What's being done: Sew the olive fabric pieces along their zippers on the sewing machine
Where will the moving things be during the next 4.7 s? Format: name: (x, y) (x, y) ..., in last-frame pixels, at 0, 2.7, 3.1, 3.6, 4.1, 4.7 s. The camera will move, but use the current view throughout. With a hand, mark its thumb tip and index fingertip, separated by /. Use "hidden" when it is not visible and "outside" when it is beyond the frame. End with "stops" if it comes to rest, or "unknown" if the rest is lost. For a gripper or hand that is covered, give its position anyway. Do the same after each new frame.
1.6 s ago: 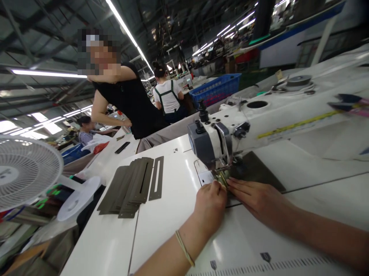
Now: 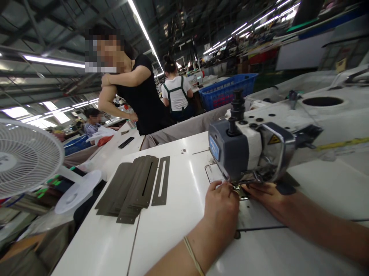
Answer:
olive fabric panel with zipper: (266, 186) (303, 227) (306, 224) (293, 217) (293, 216) (293, 207)
left hand: (237, 195)/(237, 196) (234, 203)/(239, 199) (240, 201)/(245, 199) (240, 194)/(242, 196) (236, 192)/(241, 194) (236, 196)/(242, 199)
right hand: (261, 192)/(242, 192) (282, 188)/(274, 193) (261, 196)/(246, 198) (262, 191)/(244, 194) (256, 187)/(241, 192) (256, 191)/(241, 191)

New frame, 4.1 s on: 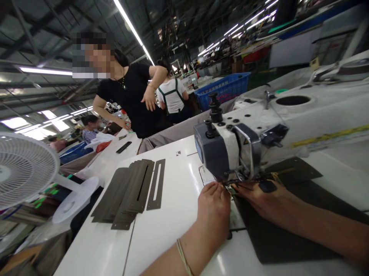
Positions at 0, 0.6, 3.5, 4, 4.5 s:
olive fabric panel with zipper: (283, 213) (282, 204) hidden hidden hidden

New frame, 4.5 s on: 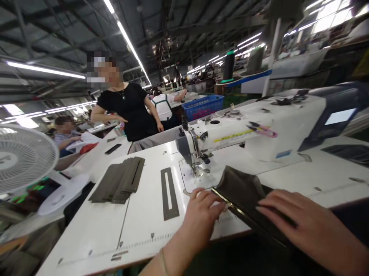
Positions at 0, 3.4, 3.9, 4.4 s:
olive fabric panel with zipper: (249, 201) (227, 195) hidden hidden
slotted olive fabric strip: (169, 193) (169, 193) (169, 193) (178, 221)
left hand: (219, 207)/(226, 207) (220, 227)/(203, 176) (180, 222)/(180, 214) (175, 230)/(176, 209)
right hand: (260, 209)/(258, 205) (214, 191)/(206, 177) unknown

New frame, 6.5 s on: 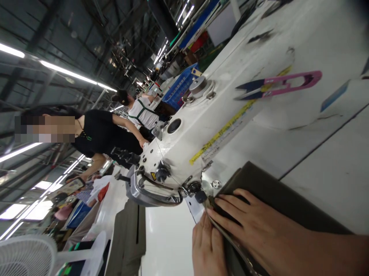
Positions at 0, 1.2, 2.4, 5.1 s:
olive fabric panel with zipper: (271, 215) (247, 216) (244, 211) (231, 186)
slotted olive fabric strip: (236, 247) (227, 249) (225, 241) (214, 216)
left hand: (212, 234)/(215, 214) (213, 217)/(216, 211) (214, 215)/(216, 208) (214, 222)/(212, 204)
right hand: (225, 243)/(209, 216) (233, 220)/(204, 213) (230, 217)/(203, 212) (224, 211)/(210, 213)

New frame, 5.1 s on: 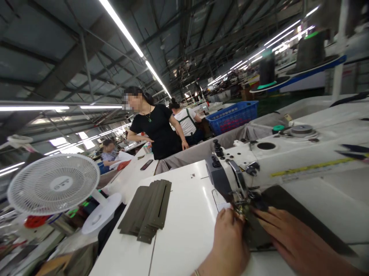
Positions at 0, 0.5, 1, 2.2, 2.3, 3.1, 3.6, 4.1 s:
olive fabric panel with zipper: (283, 216) (281, 217) (281, 218) (286, 220) (288, 216) (286, 217) (283, 212) (275, 208)
slotted olive fabric strip: (257, 228) (259, 229) (260, 229) (261, 227) (262, 226) (254, 226) (250, 217) (244, 216)

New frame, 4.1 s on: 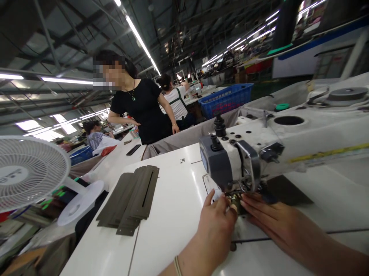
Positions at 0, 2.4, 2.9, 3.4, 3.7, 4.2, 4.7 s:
olive fabric panel with zipper: (274, 195) (306, 233) (299, 230) (307, 245) (305, 239) (305, 237) (302, 233)
slotted olive fabric strip: (238, 204) (295, 236) (281, 200) (273, 200) (287, 193) (289, 193) (286, 189)
left hand: (235, 215)/(239, 211) (260, 272)/(263, 270) outside/(354, 263) (230, 211)/(236, 207) (225, 206)/(232, 209) (233, 211)/(238, 210) (236, 210)/(236, 211)

